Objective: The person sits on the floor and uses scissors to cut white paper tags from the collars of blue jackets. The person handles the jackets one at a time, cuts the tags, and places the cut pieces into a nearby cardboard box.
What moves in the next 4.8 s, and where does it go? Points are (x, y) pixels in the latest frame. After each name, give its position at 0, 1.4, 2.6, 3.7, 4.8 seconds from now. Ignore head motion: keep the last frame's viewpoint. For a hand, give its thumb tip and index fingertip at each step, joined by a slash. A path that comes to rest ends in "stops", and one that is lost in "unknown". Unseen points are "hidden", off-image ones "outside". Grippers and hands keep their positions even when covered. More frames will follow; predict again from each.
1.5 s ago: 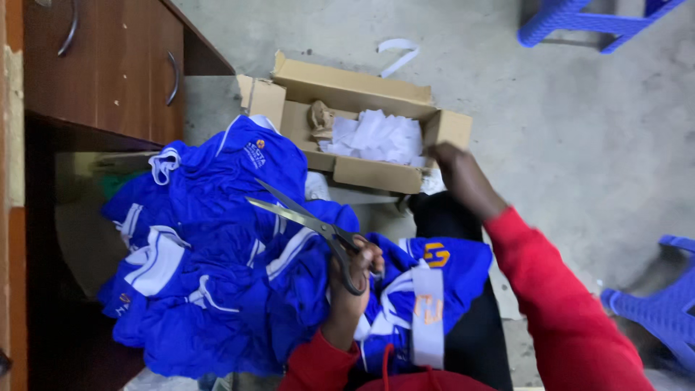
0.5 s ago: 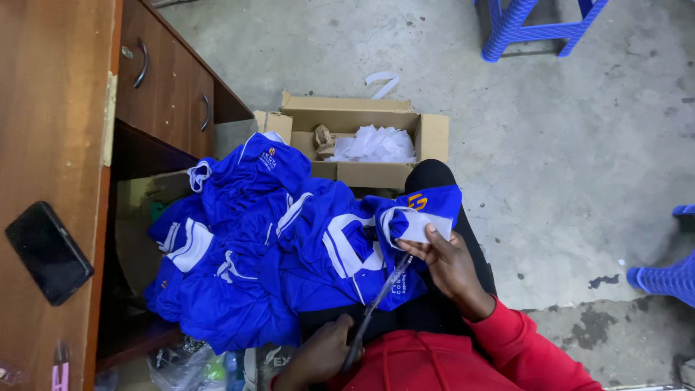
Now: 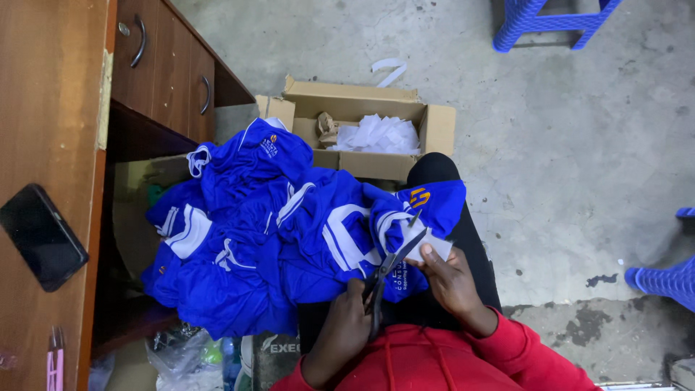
large black-handled scissors: (384, 269) (328, 237) (335, 221) (372, 279) (340, 225)
small white paper scrap: (426, 245) (363, 182) (405, 254) (408, 224) (440, 219)
left hand: (376, 309)/(366, 306) (358, 276)/(348, 271) (385, 266)/(373, 250) (371, 325)/(362, 315) (333, 233)/(324, 228)
right hand: (425, 251)/(411, 247) (376, 206)/(369, 202) (394, 269)/(396, 266) (405, 228)/(399, 242) (439, 224)/(430, 230)

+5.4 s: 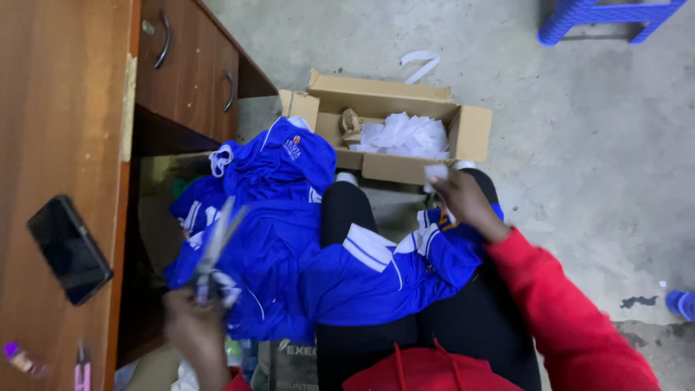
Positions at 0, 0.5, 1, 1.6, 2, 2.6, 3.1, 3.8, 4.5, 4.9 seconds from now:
large black-handled scissors: (208, 264) (254, 235) (374, 233) (427, 243) (406, 259) (410, 250) (378, 246) (371, 243) (409, 263) (409, 262)
blue polo shirt with white collar: (386, 272) (386, 272) (392, 269) (371, 271) (364, 275) (366, 277) (366, 278) (343, 276) (355, 275) (355, 273)
white backing paper sheet: hidden hidden hidden hidden (443, 271) (468, 257) (474, 247) (440, 261) (443, 284) (438, 286)
left hand: (245, 325)/(256, 313) (276, 259)/(260, 258) (395, 280)/(384, 270) (441, 284)/(430, 266) (429, 272)/(415, 264) (441, 282)/(419, 266) (432, 279)/(419, 276) (428, 279)/(410, 254) (436, 293)/(418, 278) (449, 312)/(433, 290)
right hand: (434, 178)/(436, 190) (413, 106)/(419, 123) (455, 237)/(465, 230) (460, 294)/(464, 259) (449, 287)/(443, 264) (487, 247)/(453, 243) (470, 279)/(481, 238) (471, 268)/(467, 247) (443, 297)/(455, 264) (437, 286)/(443, 269)

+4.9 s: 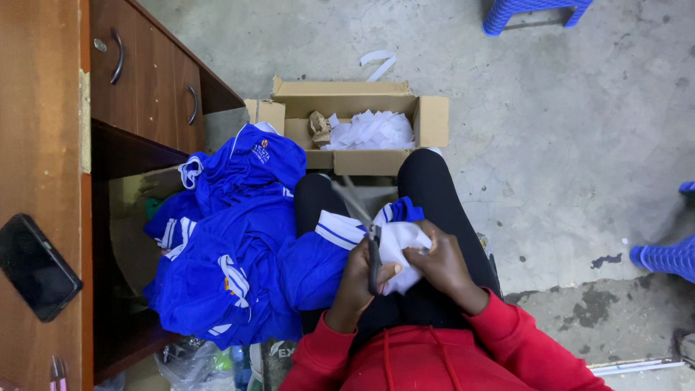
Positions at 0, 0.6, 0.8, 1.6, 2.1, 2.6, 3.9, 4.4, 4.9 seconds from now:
large black-handled scissors: (370, 230) (243, 202) (325, 142) (371, 179) (338, 213) (345, 193) (389, 271) (393, 257) (365, 281)
blue polo shirt with white collar: (329, 258) (370, 246) (363, 246) (372, 252) (332, 262) (329, 267) (335, 257) (330, 258) (328, 254)
rectangular white paper strip: hidden (322, 231) (353, 166) (394, 118) stops
white backing paper sheet: (402, 252) (439, 221) (438, 225) (436, 217) (404, 229) (396, 238) (419, 197) (414, 217) (407, 259)
left hand: (411, 271)/(395, 254) (336, 253)/(328, 234) (364, 154)/(352, 151) (375, 202)/(375, 203) (380, 251)/(370, 231) (378, 249)/(375, 229) (391, 310)/(384, 300) (393, 301)/(384, 286) (333, 309)/(334, 296)
right hand: (404, 255)/(408, 239) (437, 216)/(439, 221) (437, 217)/(449, 202) (464, 205)/(464, 209) (417, 289)/(412, 260) (433, 254)/(414, 248) (432, 223)/(418, 225) (423, 252)/(408, 251) (435, 228)/(405, 252)

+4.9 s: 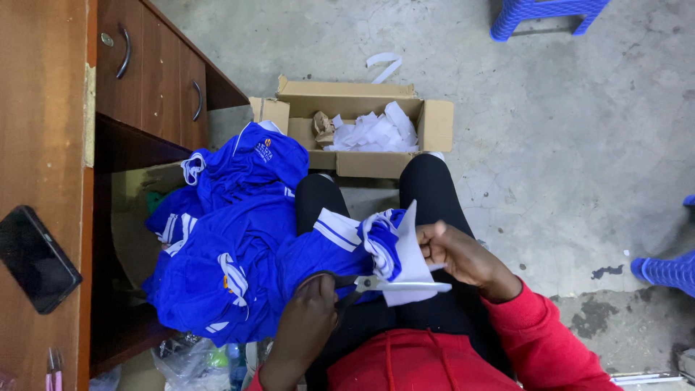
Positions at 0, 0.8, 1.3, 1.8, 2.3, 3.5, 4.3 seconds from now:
large black-handled scissors: (367, 283) (377, 285) (378, 285) (371, 289) (364, 290) (367, 290) (321, 223)
blue polo shirt with white collar: (331, 255) (331, 259) (331, 258) (332, 261) (335, 257) (331, 257) (351, 252)
white backing paper sheet: (410, 264) (403, 234) (411, 233) (402, 254) (412, 280) (385, 275) (371, 121)
left hand: (334, 310)/(335, 297) (365, 330)/(355, 309) (370, 330)/(360, 316) (367, 328)/(356, 315) (333, 320)/(338, 295) (356, 337)/(343, 319) (340, 250)/(338, 250)
right hand: (440, 233)/(409, 256) (416, 270)/(409, 269) (409, 281)/(413, 288) (405, 287)/(398, 284) (423, 265)/(399, 267) (399, 295)/(406, 302) (376, 140)/(383, 130)

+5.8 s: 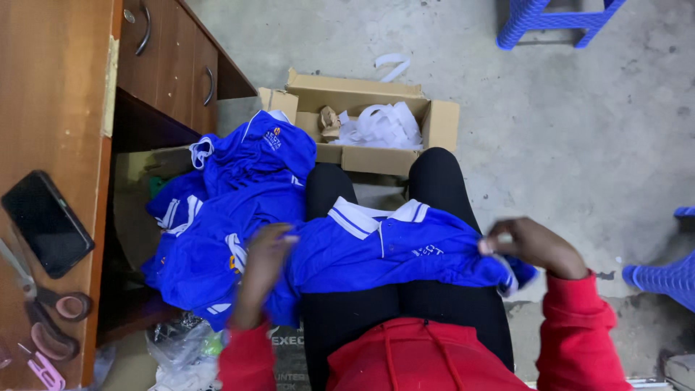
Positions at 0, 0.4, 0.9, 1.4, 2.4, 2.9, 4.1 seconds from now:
blue polo shirt with white collar: (386, 250) (389, 245) (345, 155) (378, 218) (367, 225) (368, 224) (367, 237)
left hand: (271, 253)/(275, 243) (310, 231)/(306, 229) (269, 164)/(265, 146) (356, 251)/(359, 231) (390, 257)/(391, 262) (399, 258)/(393, 254) (337, 276)/(339, 259)
right hand: (478, 247)/(479, 247) (434, 232)/(440, 226) (449, 139)/(448, 137) (437, 266)/(424, 225) (401, 261)/(392, 251) (401, 257)/(395, 252) (430, 272)/(415, 246)

